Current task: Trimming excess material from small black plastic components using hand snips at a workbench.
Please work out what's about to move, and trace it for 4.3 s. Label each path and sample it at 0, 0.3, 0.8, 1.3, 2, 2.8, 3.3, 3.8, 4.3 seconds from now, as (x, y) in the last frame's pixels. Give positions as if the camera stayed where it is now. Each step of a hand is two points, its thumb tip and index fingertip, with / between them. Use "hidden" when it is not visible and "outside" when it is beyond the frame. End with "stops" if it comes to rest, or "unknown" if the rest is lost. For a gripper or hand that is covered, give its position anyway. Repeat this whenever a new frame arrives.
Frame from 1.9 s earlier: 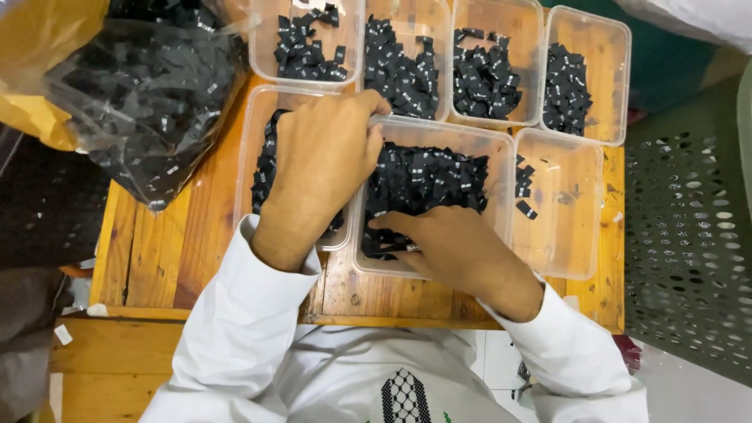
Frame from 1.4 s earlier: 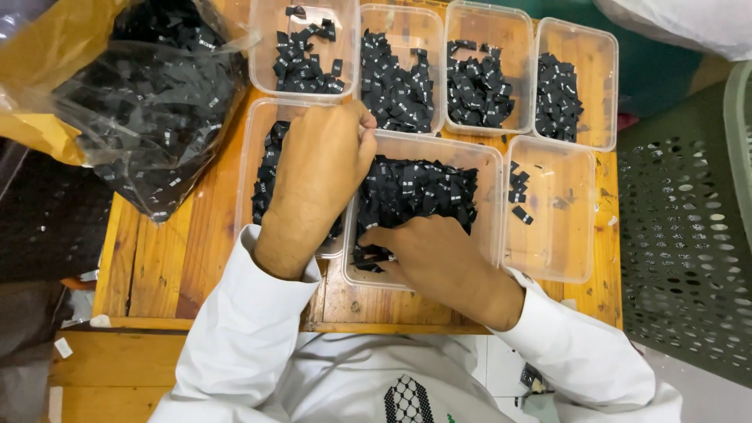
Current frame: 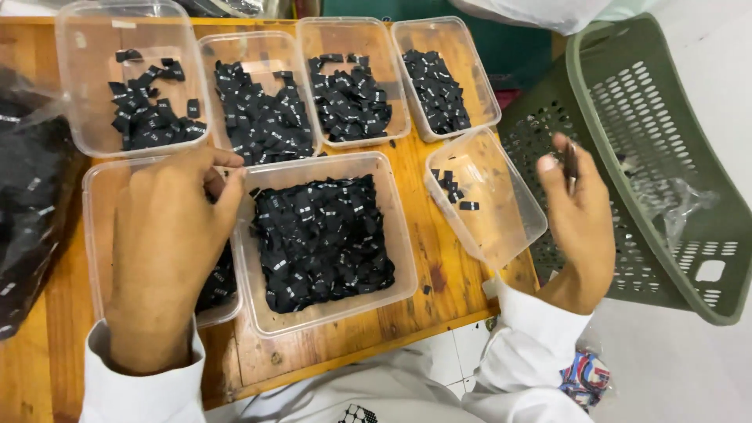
black metal thread snips: (571, 163) (542, 206) (551, 119) (508, 109) (492, 180) (486, 201) stops
nearly empty clear plastic tub: (485, 197) (474, 206) (446, 210) stops
left hand: (232, 176)/(240, 165) (247, 176)/(242, 165) (254, 184)/(248, 168) (251, 183)/(246, 170) (263, 182)/(257, 169) (265, 182)/(259, 176) (272, 206)/(269, 195) (269, 198)/(269, 189) (282, 232)/(292, 214)
right hand: (543, 162)/(547, 141) (519, 197)/(517, 209) (519, 112)/(516, 121) (483, 105)/(481, 104) (481, 189)/(486, 170) (501, 175)/(503, 174) (302, 264)/(302, 256) (284, 295)/(281, 291) (340, 221)/(317, 215)

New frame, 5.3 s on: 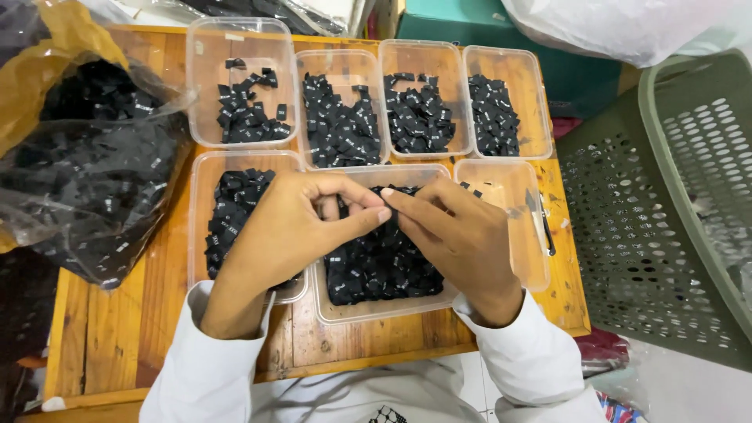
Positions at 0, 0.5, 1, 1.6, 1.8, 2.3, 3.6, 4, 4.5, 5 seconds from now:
small black label with white print: (387, 202) (384, 205) (374, 181) (347, 174) (335, 171) hidden (396, 199) stops
left hand: (387, 213)/(386, 215) (387, 215)/(384, 217) (372, 197)/(370, 192) (343, 186)/(341, 185) (330, 184)/(326, 183) (318, 173)/(314, 174) (387, 201)/(390, 221) (391, 204)/(393, 227) (390, 202)/(394, 215) (398, 207)/(398, 211)
right hand: (398, 200)/(388, 194) (431, 203)/(428, 173) (539, 183)/(552, 175) (539, 168)/(544, 155) (538, 168)/(538, 150) (535, 166)/(525, 153) (409, 218)/(404, 202) (407, 218)/(407, 201) (401, 222)/(404, 224) (398, 223)/(400, 231)

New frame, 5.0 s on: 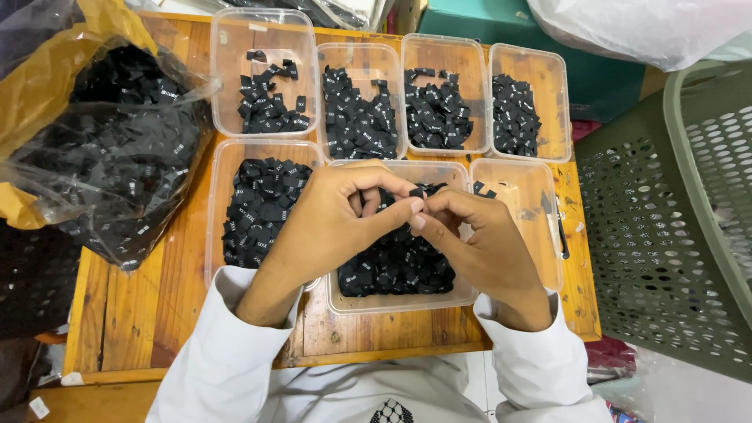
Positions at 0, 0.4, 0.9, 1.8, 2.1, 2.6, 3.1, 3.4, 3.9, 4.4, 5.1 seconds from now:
black metal thread snips: (557, 226) (557, 226) (557, 226) (609, 212) (615, 199) (472, 192) (469, 196) (468, 197) (469, 195) (474, 187) (473, 189)
left hand: (417, 202)/(417, 206) (416, 193)/(421, 199) (412, 191)/(422, 199) (411, 200)/(409, 193) (409, 201)/(410, 195) (413, 208)/(404, 175) (419, 210)/(422, 197) (417, 208)/(415, 207) (413, 206)/(414, 209) (417, 202)/(414, 199) (408, 201)/(412, 189)
right hand: (415, 219)/(416, 227) (421, 223)/(421, 228) (595, 196)/(591, 193) (599, 219)/(600, 211) (565, 201)/(569, 194) (431, 199)/(424, 188) (427, 201)/(434, 209) (428, 202)/(433, 208) (427, 201)/(431, 207) (430, 191)/(432, 200) (430, 194)/(429, 189)

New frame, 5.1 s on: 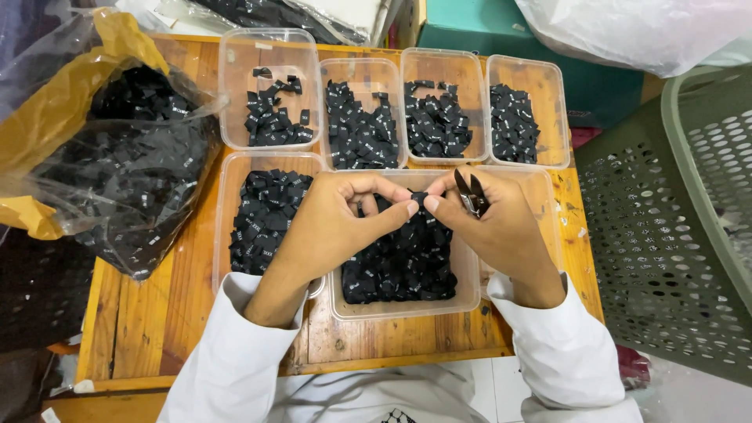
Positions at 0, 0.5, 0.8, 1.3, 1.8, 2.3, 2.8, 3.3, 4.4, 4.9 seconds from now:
black metal thread snips: (472, 195) (474, 193) (477, 185) (470, 189) (467, 195) (472, 192) (460, 199) (446, 247) (436, 311) (435, 316)
small black label with white print: (419, 200) (420, 200) (417, 197) (419, 198) (419, 200) (420, 196) (411, 194) (415, 201) (414, 281) (414, 286)
left hand: (409, 207)/(413, 196) (407, 204)/(411, 194) (406, 203)/(411, 193) (408, 205)/(410, 194) (408, 205)/(409, 195) (415, 212)/(418, 192) (403, 200)/(404, 192) (409, 208)/(400, 217) (412, 285)/(398, 294) (415, 292)/(399, 299)
right hand: (431, 200)/(430, 195) (428, 194)/(427, 191) (447, 180)/(429, 189) (440, 191)/(424, 191) (425, 195)/(419, 190) (425, 192)/(426, 194) (468, 192)/(435, 175) (450, 228)/(422, 211) (446, 298)/(424, 289) (443, 304)/(424, 294)

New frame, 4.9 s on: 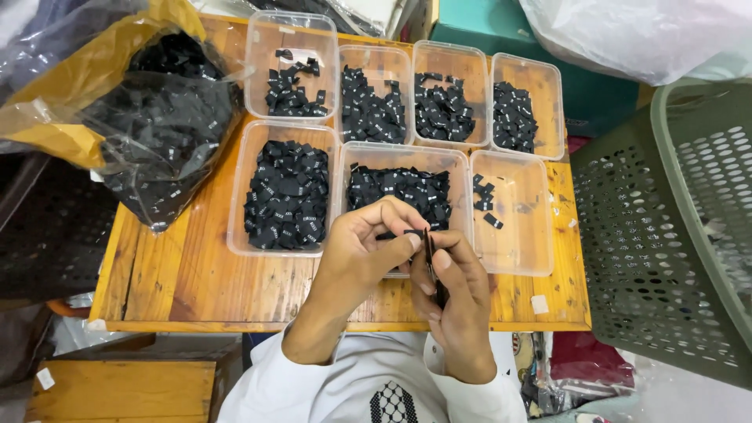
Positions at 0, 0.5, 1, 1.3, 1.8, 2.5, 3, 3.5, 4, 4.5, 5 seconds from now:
black metal thread snips: (434, 267) (429, 269) (424, 262) (425, 265) (423, 253) stops
left hand: (417, 241)/(403, 246) (416, 240)/(400, 245) (411, 240)/(398, 244) (415, 238)/(398, 246) (412, 228)/(396, 235) stops

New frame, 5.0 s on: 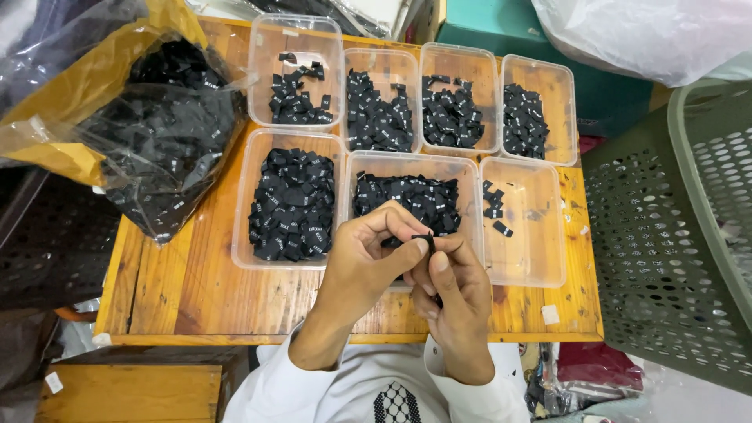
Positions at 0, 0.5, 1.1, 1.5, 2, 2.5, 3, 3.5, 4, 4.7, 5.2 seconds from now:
black metal thread snips: (432, 268) (446, 260) (470, 246) (463, 245) (466, 244) (446, 271) (444, 267) (444, 264) (450, 261) (447, 264) (477, 248)
small black label with white print: (424, 241) (422, 242) (433, 249) (429, 244) (431, 242) (433, 234) (436, 237) (437, 240) stops
left hand: (424, 242)/(415, 251) (423, 246)/(414, 254) (436, 267)/(435, 243) (428, 254)/(426, 243) (428, 248)/(428, 243) (428, 235)/(429, 242) (428, 242)/(429, 248) (431, 245)/(430, 249) (432, 240)/(431, 250) (433, 242)/(434, 249) (439, 245)/(439, 243)
right hand: (443, 257)/(428, 251) (446, 251)/(427, 239) (446, 246)/(440, 243) (442, 247)/(435, 244) (459, 247)/(438, 237) (460, 262)/(436, 254) (457, 259)/(438, 256) (457, 258)/(440, 254) (464, 254)/(442, 259) (458, 256)/(442, 253) (455, 248)/(448, 242)

